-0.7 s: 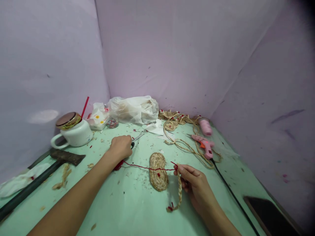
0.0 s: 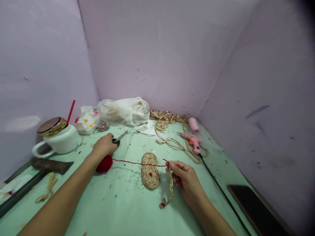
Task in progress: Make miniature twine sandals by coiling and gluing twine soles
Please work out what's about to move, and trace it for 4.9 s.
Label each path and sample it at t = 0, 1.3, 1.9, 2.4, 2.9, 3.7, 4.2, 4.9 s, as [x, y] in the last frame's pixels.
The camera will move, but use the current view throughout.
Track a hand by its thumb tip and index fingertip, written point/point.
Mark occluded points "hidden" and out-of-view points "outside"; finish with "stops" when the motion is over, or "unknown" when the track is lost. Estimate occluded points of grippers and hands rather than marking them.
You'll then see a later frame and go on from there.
black-handled scissors: [117, 140] [161, 180] [158, 178] [144, 162] [120, 133] stops
short braided twine strap: [171, 187] [169, 190] [168, 189] [173, 186] [171, 186] [157, 175] [160, 174] [153, 181]
red yarn ball: [104, 164] [104, 164] [104, 164] [104, 164] [91, 150] stops
left hand: [114, 144]/[114, 138] [150, 195]/[155, 196] [152, 191]/[156, 195] [137, 166]/[139, 162] [120, 141]/[118, 135] [151, 161]/[149, 166] [147, 161]/[143, 170] [159, 174]/[153, 181]
right hand: [168, 162]/[167, 170] [166, 167]/[167, 175] [165, 167]/[165, 175] [169, 163]/[167, 171] [167, 164]/[165, 174] [157, 176]/[154, 183] [166, 168]/[157, 177] [160, 183]/[155, 187]

